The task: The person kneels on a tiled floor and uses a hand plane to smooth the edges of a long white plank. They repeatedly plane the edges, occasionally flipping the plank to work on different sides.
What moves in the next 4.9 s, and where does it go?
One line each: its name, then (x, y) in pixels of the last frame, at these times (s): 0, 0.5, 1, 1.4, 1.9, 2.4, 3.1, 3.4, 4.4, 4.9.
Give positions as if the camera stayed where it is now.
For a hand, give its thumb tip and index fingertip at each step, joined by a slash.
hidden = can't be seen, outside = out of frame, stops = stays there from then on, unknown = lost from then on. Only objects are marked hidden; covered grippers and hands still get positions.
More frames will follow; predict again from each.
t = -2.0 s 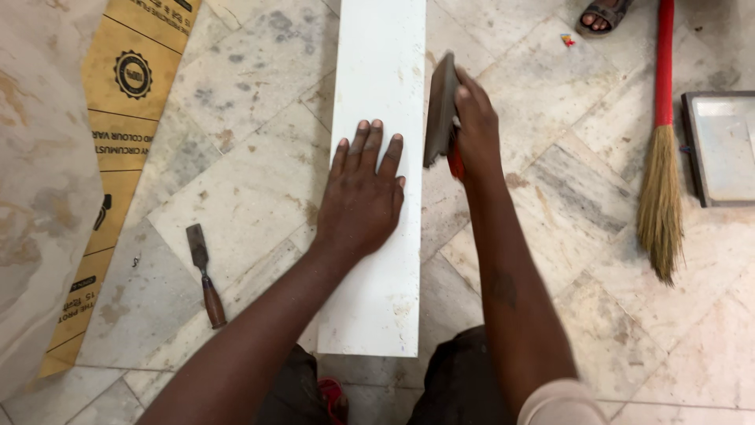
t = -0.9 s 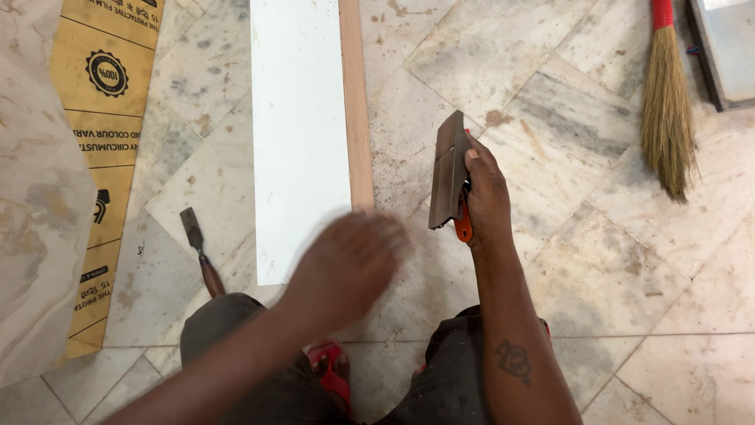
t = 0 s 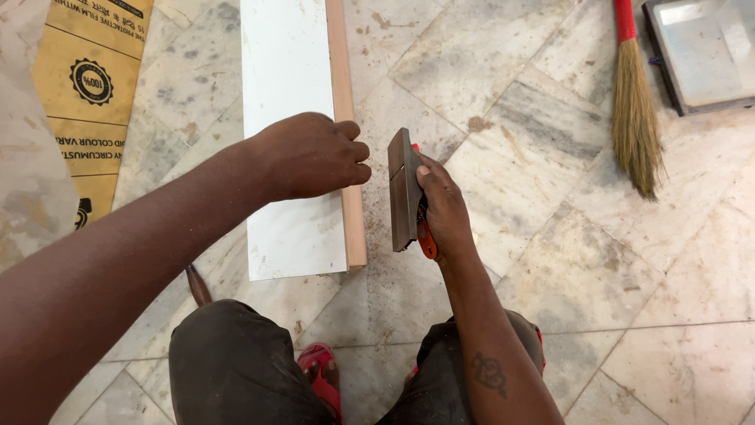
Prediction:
metal hand plane with red handle: (406, 191) (393, 195) (379, 201) (368, 214) (372, 166) (367, 120) (366, 133) (364, 103) (400, 169) (381, 180)
long white plank: (288, 71) (299, 62) (302, 68) (299, 58) (289, 68) (289, 64) (284, 66) (287, 65) (301, 65) (305, 59)
left hand: (329, 179)/(337, 171) (343, 163)/(332, 145) (347, 168)/(339, 152) (321, 130)/(320, 102) (323, 146)/(327, 114) (320, 144)/(320, 111) (321, 147)/(322, 110) (329, 141)/(320, 111) (349, 188)/(322, 111) (345, 241)/(347, 184)
right hand: (423, 170)/(412, 157) (410, 171)/(395, 156) (392, 181)/(380, 154) (378, 198)/(377, 170) (379, 145)/(380, 125) (374, 94)/(377, 82) (370, 105)/(372, 87) (365, 75)/(364, 64) (414, 149)/(407, 130) (392, 155)/(381, 139)

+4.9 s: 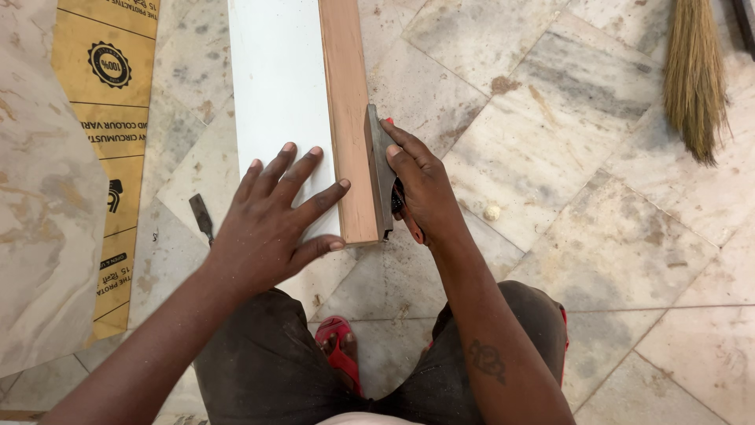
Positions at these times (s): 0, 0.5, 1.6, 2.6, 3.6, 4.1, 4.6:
metal hand plane with red handle: (382, 174) (368, 199) (344, 52) (462, 225) (383, 109) (380, 172) (385, 164)
long white plank: (278, 53) (256, 54) (232, 30) (257, 29) (252, 23) (254, 32) (259, 34)
left hand: (347, 246)/(345, 182) (322, 209)/(320, 186) (323, 146)/(310, 106) (425, 176)/(464, 160) (339, 142)/(332, 102) stops
right hand: (393, 147)/(380, 126) (375, 173)/(366, 148) (335, 19)/outside (522, 218)/(507, 150) (382, 93)/(383, 61) (374, 161)/(388, 125) (383, 152)/(389, 117)

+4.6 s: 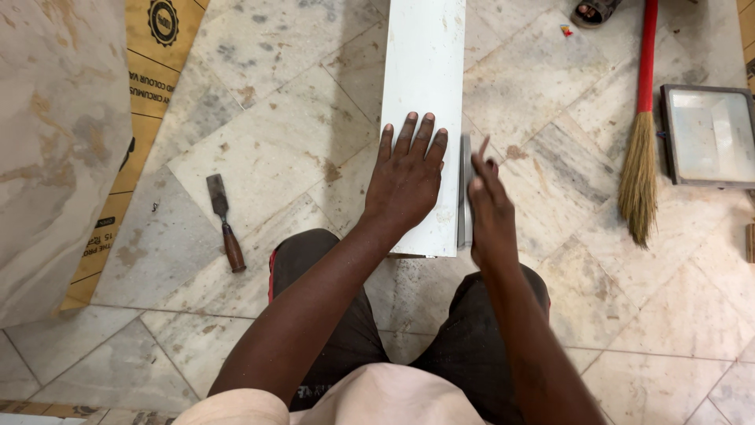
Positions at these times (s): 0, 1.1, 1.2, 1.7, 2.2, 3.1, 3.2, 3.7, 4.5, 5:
metal hand plane with red handle: (466, 192) (464, 217) (463, 241) (462, 246) (462, 240) (464, 246) (464, 238) (465, 210) (465, 235) (465, 223)
right hand: (475, 181)/(476, 157) (476, 216)/(477, 189) (475, 235)/(477, 208) (474, 242)/(474, 214) (472, 236)/(475, 208) (474, 227)/(476, 202) (475, 222)/(475, 198) (474, 211)/(474, 186) (473, 230)/(473, 205) (469, 224)/(469, 201)

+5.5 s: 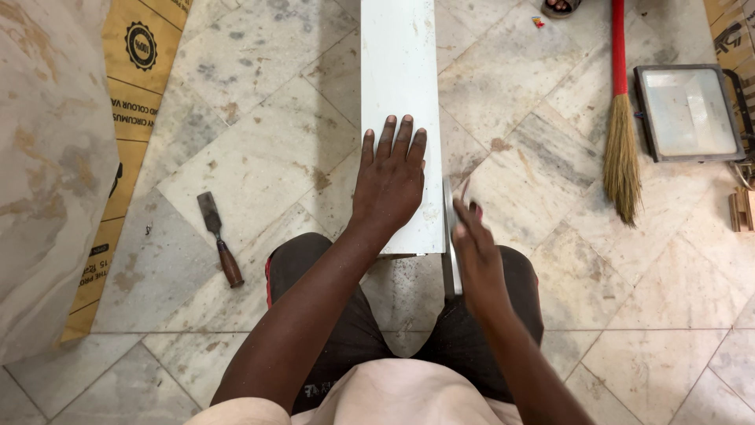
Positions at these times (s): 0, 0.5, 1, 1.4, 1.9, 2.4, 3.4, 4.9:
metal hand plane with red handle: (452, 238) (451, 237) (511, 235) (542, 234) (524, 273) (492, 213) (434, 184) (429, 149)
long white plank: (399, 64) (411, 58) (430, 40) (430, 40) (430, 40) (412, 6) (400, 15) outside
left hand: (422, 163)/(419, 130) (420, 164)/(418, 130) (476, 300)/(478, 247) (513, 292)/(503, 213) (508, 235)/(551, 230) (439, 159)/(433, 110) (404, 62)/(401, 33) (398, 63)/(399, 29)
right hand: (458, 223)/(456, 199) (459, 232)/(456, 205) (530, 227)/(543, 199) (543, 265)/(568, 208) (550, 276)/(525, 231) (493, 222)/(497, 198) (440, 180)/(440, 156) (437, 143)/(435, 124)

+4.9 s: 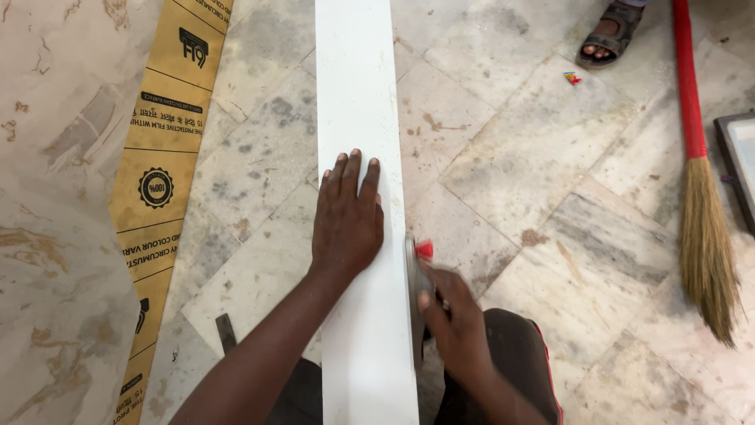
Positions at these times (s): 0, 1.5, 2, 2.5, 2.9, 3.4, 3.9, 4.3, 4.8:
metal hand plane with red handle: (416, 301) (409, 72) (419, 292) (409, 53) (425, 313) (411, 89) (418, 135) (476, 231) (500, 231)
long white plank: (359, 142) (363, 115) (364, 123) (361, 104) (360, 132) (352, 93) (362, 123) (365, 150) (368, 166)
left hand: (375, 199)/(370, 160) (383, 194)/(380, 152) (381, 200)/(377, 159) (384, 199)/(380, 159) (384, 197)/(379, 155) (379, 190)/(376, 150) (386, 187)/(381, 146) (431, 221)/(413, 165) (418, 261)/(395, 202)
right hand: (425, 296)/(425, 264) (412, 50)/(412, 30) (427, 286)/(427, 255) (412, 32)/(411, 15) (428, 300)/(430, 270) (411, 75)/(416, 57) (423, 117)/(423, 100) (490, 217)/(486, 196) (518, 219)/(515, 197)

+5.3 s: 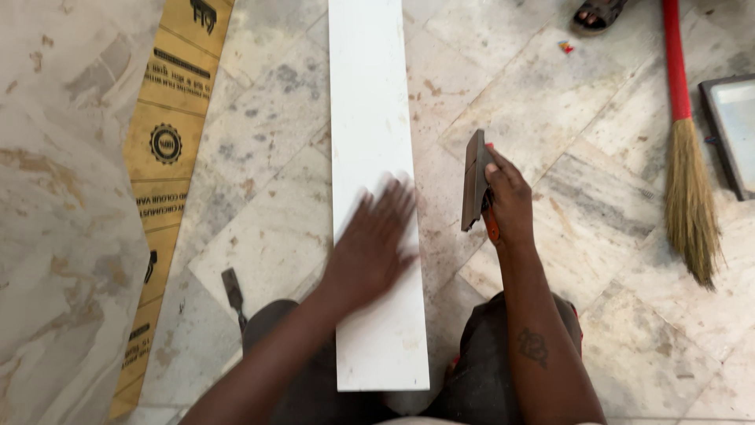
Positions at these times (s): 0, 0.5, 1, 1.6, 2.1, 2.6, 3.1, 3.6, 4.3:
metal hand plane with red handle: (475, 182) (445, 210) (427, 249) (427, 290) (424, 227) (418, 160) (412, 53) (422, 193) (409, 14)
long white plank: (370, 97) (369, 96) (370, 82) (371, 84) (367, 88) (362, 60) (367, 53) (370, 62) (365, 48)
left hand: (422, 256)/(416, 199) (402, 254)/(399, 210) (398, 158)/(385, 121) (392, 172)/(378, 134) (391, 173)/(376, 134) (390, 167)/(375, 126) (390, 158)/(377, 119) (387, 118)/(377, 82) (382, 130)/(373, 95)
right hand: (490, 167)/(486, 148) (456, 201)/(454, 179) (435, 244)/(433, 214) (435, 277)/(431, 246) (430, 218)/(427, 192) (427, 151)/(427, 133) (419, 33)/(417, 21) (426, 177)/(424, 152) outside

